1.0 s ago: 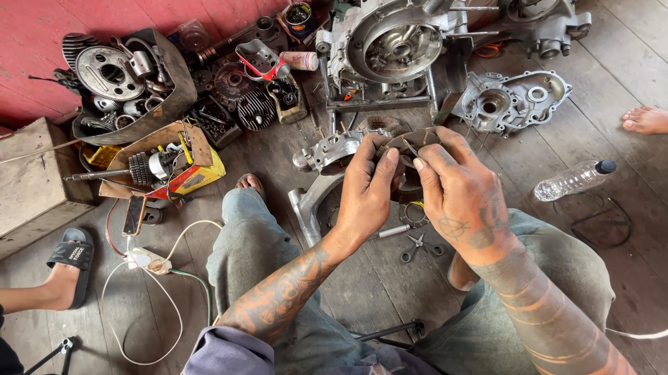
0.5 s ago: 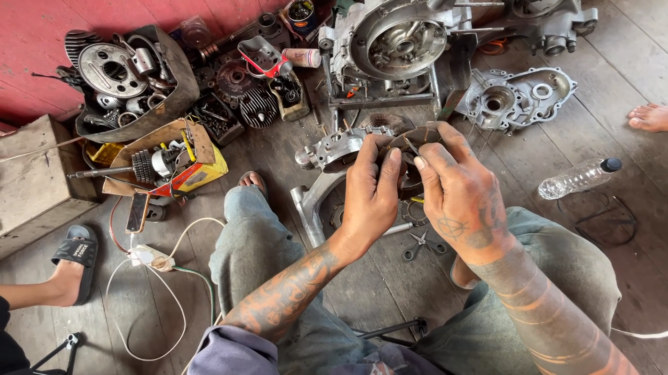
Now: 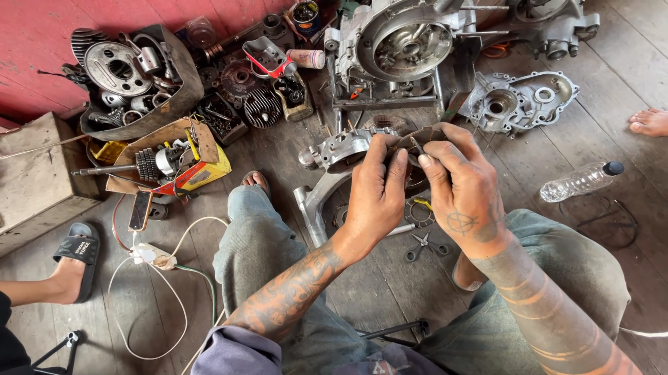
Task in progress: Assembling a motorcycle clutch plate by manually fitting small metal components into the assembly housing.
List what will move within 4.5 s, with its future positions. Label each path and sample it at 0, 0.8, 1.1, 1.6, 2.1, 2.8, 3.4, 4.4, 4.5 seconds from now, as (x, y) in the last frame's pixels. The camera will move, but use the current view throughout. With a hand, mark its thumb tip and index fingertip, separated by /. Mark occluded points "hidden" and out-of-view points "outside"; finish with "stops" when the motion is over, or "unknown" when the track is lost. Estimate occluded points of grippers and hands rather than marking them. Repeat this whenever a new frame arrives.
brown clutch friction plate ring: (419, 157) (411, 157) (418, 157) (426, 161) (425, 161) (425, 163) (419, 152) (430, 146) (432, 144)
black-handled metal hand tool: (423, 153) (431, 158) (434, 163) (438, 157) (433, 157) (431, 159) hidden (480, 169) (494, 197)
left hand: (400, 150)/(408, 150) (402, 147)/(402, 143) (401, 136)/(404, 147) (407, 143)/(409, 152) (406, 148)/(407, 158) (407, 152)/(406, 161) (388, 137)/(390, 146) (387, 130)/(403, 135) (391, 131)/(407, 130)
right hand: (426, 153)/(424, 151) (436, 160)/(435, 160) (443, 166)/(441, 165) (443, 163)/(443, 160) (438, 161)/(443, 164) (438, 162)/(441, 166) (449, 160)/(448, 162) (469, 140)/(457, 145) (472, 138)/(466, 151)

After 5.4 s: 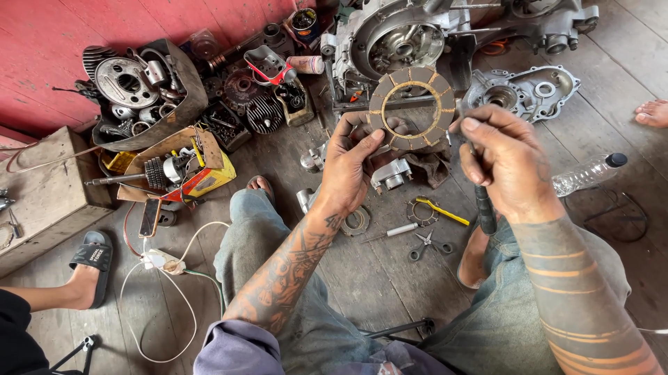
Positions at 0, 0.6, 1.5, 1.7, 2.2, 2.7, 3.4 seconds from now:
brown clutch friction plate ring: (411, 109) (408, 122) (396, 138) (409, 148) (409, 152) stops
black-handled metal hand tool: (481, 191) (461, 170) (443, 160) (416, 153) (413, 150) (408, 152) (406, 153)
left hand: (381, 132)/(377, 123) (372, 129)/(375, 119) (374, 132)/(381, 125) (377, 137)/(387, 140) (379, 146)/(390, 141) (380, 152)/(386, 152) (376, 155)/(384, 150)
right hand: (469, 127)/(465, 126) (443, 141)/(435, 138) (425, 148)/(429, 144) (414, 150)/(415, 145) (415, 148)/(417, 152) (414, 153)/(414, 155) (411, 154)/(407, 151)

